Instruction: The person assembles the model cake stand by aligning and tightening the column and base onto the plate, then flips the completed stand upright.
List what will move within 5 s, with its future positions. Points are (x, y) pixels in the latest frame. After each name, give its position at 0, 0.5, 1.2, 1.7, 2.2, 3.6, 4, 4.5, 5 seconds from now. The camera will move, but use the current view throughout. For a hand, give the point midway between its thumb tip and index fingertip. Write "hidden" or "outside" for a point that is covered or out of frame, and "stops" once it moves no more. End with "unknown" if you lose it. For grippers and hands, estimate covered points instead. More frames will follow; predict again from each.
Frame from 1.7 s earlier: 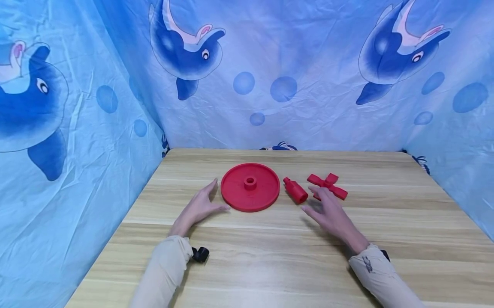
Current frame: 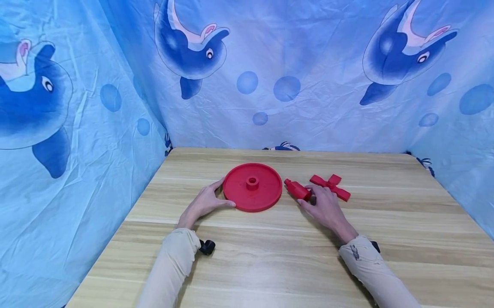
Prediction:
red cylindrical column: (298, 190) (298, 189) (300, 187) (294, 182) (280, 176) (259, 177) (257, 176) (254, 175) (253, 176)
right hand: (300, 196) (301, 193) (302, 189) (296, 182) (281, 175) (260, 173) (256, 171) (251, 167) (249, 167)

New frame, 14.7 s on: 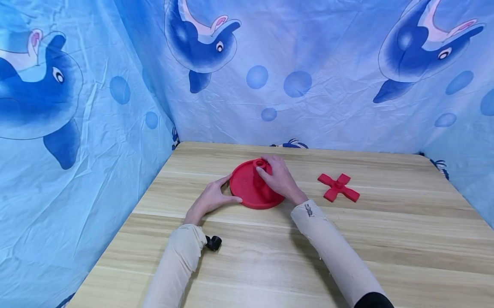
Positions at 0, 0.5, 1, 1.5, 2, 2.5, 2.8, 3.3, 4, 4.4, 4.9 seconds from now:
right hand: (255, 164) (255, 163) (255, 163) (255, 163) (254, 164) (256, 164) (266, 165) (292, 169) (327, 174) (344, 182) (350, 193)

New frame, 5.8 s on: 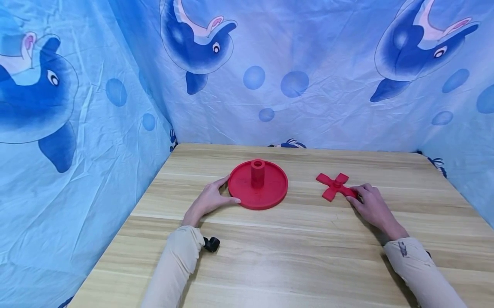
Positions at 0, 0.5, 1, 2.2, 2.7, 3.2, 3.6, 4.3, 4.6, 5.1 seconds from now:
red cross-shaped base: (336, 186) (336, 185) (335, 182) (319, 174) (312, 170) (304, 168) (299, 166) (287, 163) (282, 162) (270, 163)
right hand: (348, 195) (349, 193) (349, 190) (332, 182) (325, 178) (316, 175) (311, 172) (299, 169) (293, 168) (282, 168)

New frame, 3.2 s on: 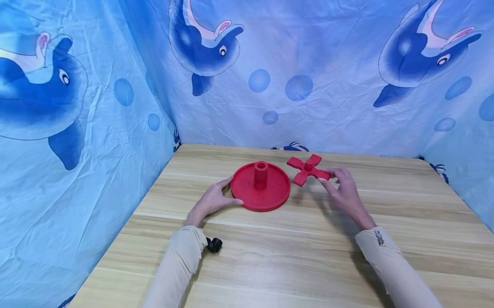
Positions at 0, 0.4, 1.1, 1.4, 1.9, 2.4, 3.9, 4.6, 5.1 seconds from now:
red cross-shaped base: (307, 169) (303, 168) (291, 164) (286, 163) (275, 163) (265, 162) stops
right hand: (319, 177) (314, 175) (302, 171) (296, 170) (286, 169) (277, 168) (268, 171) (267, 170) (263, 175)

